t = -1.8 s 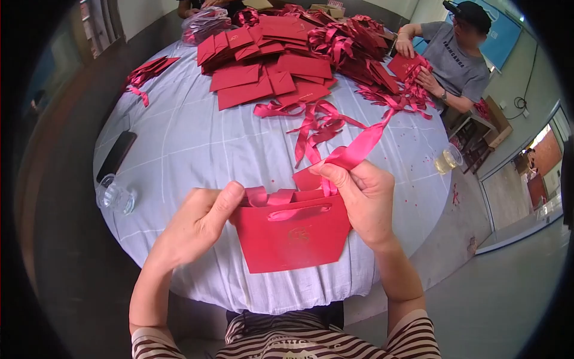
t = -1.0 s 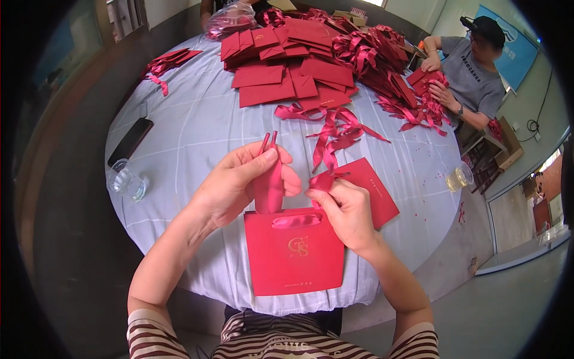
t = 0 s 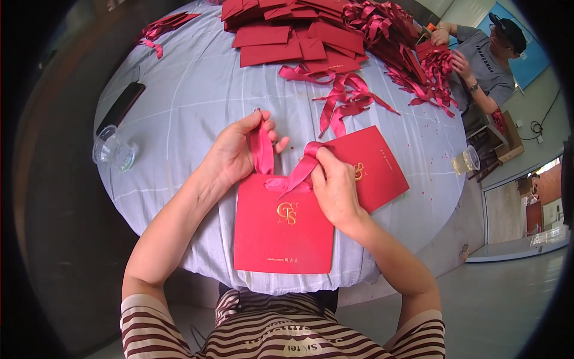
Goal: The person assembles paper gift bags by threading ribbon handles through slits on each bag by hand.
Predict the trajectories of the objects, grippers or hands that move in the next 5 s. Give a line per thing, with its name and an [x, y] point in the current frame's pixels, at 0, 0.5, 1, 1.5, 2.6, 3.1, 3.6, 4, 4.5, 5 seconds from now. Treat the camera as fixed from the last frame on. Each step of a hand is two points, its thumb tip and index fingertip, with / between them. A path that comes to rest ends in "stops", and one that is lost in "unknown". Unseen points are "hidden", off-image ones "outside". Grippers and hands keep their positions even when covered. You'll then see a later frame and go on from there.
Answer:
red gift bag with ribbon handles: [284, 223] [289, 217] [297, 224] [198, 42] [196, 63] stops
red paper gift bag: [368, 169] [368, 169] [368, 169] [368, 169] [364, 172] [371, 142] [362, 149] [356, 151] [350, 122] [370, 125]
left hand: [259, 112]/[271, 114] [256, 113]/[246, 116] [276, 159]/[276, 152] [168, 24]/[175, 34] [308, 130]/[313, 104] [298, 133]/[303, 126] [277, 156]/[303, 141] [277, 169]/[305, 154] [253, 148]/[251, 132] [277, 157]/[273, 108]
right hand: [316, 159]/[310, 155] [323, 152]/[316, 154] [360, 125]/[347, 129] [357, 124]/[343, 127] [366, 143]/[374, 135] [380, 127]/[370, 118] [356, 159]/[350, 137] [355, 152]/[354, 129] [361, 135]/[385, 92] [373, 126]/[356, 117]

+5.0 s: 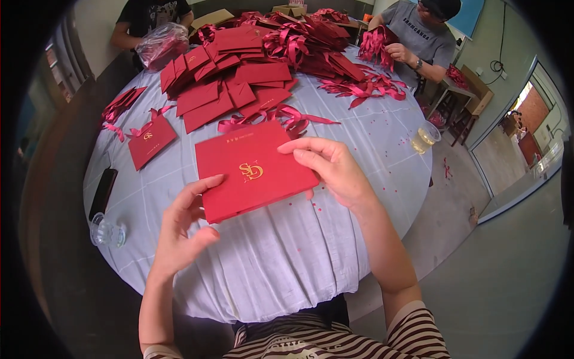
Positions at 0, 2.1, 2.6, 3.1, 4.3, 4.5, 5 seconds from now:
red paper gift bag: [254, 171] [261, 184] [261, 215] [243, 239] [172, 252] [172, 250] [179, 241]
pink satin ribbon: hidden [283, 129] [335, 164] [314, 165] [267, 206] [268, 204] [268, 210]
left hand: [214, 212]/[207, 172] [227, 206]/[217, 201] [223, 196]/[220, 198] [226, 197]/[222, 197] [219, 208]/[225, 187] [222, 204]/[223, 187] [229, 211]/[231, 197]
right hand: [297, 154]/[281, 151] [288, 111]/[283, 107] [360, 170]/[353, 152] [291, 148]/[298, 142] [239, 202]/[247, 201] [243, 199]/[251, 199] [246, 204]/[252, 200]

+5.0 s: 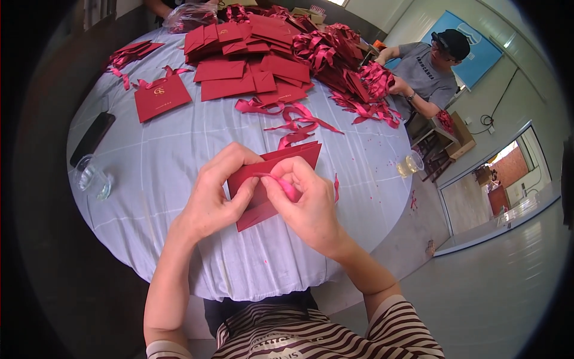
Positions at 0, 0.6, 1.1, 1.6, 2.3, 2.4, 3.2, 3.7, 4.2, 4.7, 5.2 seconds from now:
red paper gift bag: [267, 187] [267, 185] [263, 182] [267, 182] [275, 177] [276, 178] [276, 190] [264, 200] [277, 207] [278, 203] [291, 207]
pink satin ribbon: [289, 188] [288, 190] [291, 192] [288, 196] [331, 207] [332, 208] [291, 187] [296, 219] [281, 228] [301, 230] [297, 229]
left hand: [250, 182]/[257, 169] [250, 179]/[254, 170] [245, 176]/[252, 159] [246, 180]/[255, 162] [250, 184]/[263, 168] [250, 183]/[263, 167] [253, 184]/[268, 166] [244, 193]/[253, 175] [233, 188]/[233, 179] [236, 196]/[236, 188] [265, 202]/[265, 196]
right hand: [268, 179]/[276, 176] [269, 182]/[275, 175] [268, 178]/[273, 174] [265, 181]/[274, 181] [265, 185]/[274, 185] [265, 185]/[274, 185] [272, 177]/[281, 170] [271, 187]/[278, 174] [258, 178]/[268, 184] [254, 185]/[266, 181] [275, 181]/[273, 178]

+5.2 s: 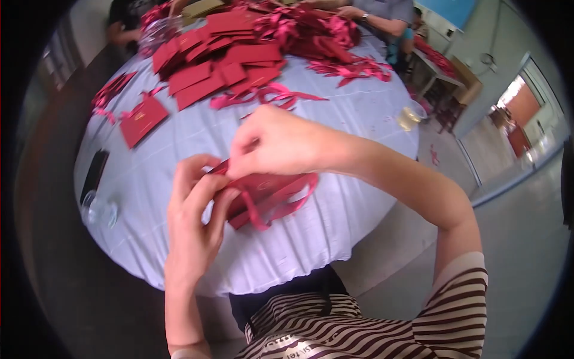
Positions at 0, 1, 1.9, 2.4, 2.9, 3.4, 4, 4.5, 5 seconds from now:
red paper gift bag: [260, 192] [265, 183] [240, 200] [250, 199] [249, 198] [269, 173] [281, 182] [294, 181] [302, 180]
pink satin ribbon: [274, 214] [253, 197] [229, 185] [260, 184] [269, 175] [300, 180] [310, 201] [310, 212] [314, 216]
left hand: [233, 193]/[229, 187] [247, 204]/[233, 201] [210, 174]/[207, 177] [211, 179]/[202, 173] [235, 166]/[229, 155] [260, 156]/[257, 141] [274, 165]/[275, 152] [285, 174]/[291, 158] [289, 179]/[303, 164]
right hand: [234, 169]/[237, 167] [190, 104]/[197, 111] [250, 194]/[250, 182] [308, 181]/[300, 177] [321, 174]/[320, 169] [395, 165]/[389, 163] [298, 174]/[292, 178] [300, 173]/[302, 182] [308, 168]/[311, 181]

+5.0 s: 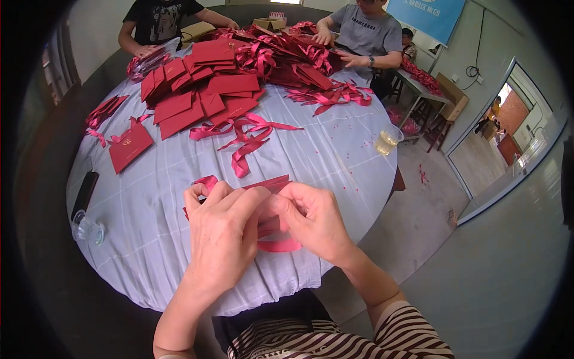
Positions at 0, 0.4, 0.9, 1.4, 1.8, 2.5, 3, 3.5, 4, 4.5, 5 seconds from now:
red paper gift bag: [265, 211] [262, 210] [264, 209] [260, 211] [268, 214] [263, 210] [264, 214] [244, 226] [245, 232] [245, 239] [247, 254]
pink satin ribbon: [278, 245] [268, 243] [271, 229] [281, 223] [283, 228] [266, 181] [265, 182] [251, 229] [238, 206] [233, 202] [232, 222]
left hand: [253, 210]/[264, 197] [252, 210]/[262, 196] [255, 208]/[263, 194] [253, 209]/[253, 194] [256, 214]/[258, 203] [251, 216]/[258, 209] [264, 222]/[261, 208] [191, 197]/[190, 210] [211, 178]/[214, 189] [206, 179]/[212, 189] [200, 184]/[204, 174]
right hand: [271, 200]/[276, 212] [271, 206]/[277, 210] [275, 211]/[277, 205] [274, 180]/[277, 175] [272, 204]/[273, 200] [283, 110]/[267, 117] [260, 183]/[255, 190] [261, 171]/[257, 178] [251, 167]/[248, 169] [249, 169]/[247, 187] [238, 180]/[235, 192]

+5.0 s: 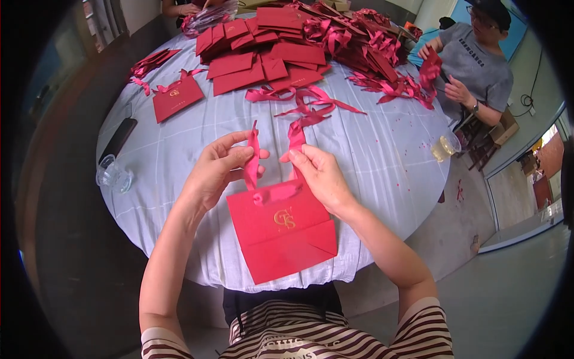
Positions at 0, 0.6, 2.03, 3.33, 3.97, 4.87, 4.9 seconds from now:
red paper gift bag: [283, 230] [292, 228] [285, 232] [320, 186] [228, 211] [237, 185] [240, 185]
pink satin ribbon: [276, 193] [289, 168] [258, 188] [301, 157] [185, 188] [197, 139] [197, 138]
pink satin ribbon: hidden [307, 122] [307, 122] [365, 132] [344, 147] stops
left hand: [250, 147]/[256, 137] [293, 229]/[297, 183] [308, 267]/[305, 215] [293, 172]/[315, 146] [165, 214]/[198, 191] [196, 144]/[201, 139] [198, 143]/[202, 139]
right hand: [293, 151]/[285, 162] [302, 159]/[301, 147] [276, 187]/[256, 166] [392, 112]/[387, 106] [342, 168]/[338, 147] [325, 168]/[324, 168] [327, 165]/[326, 165]

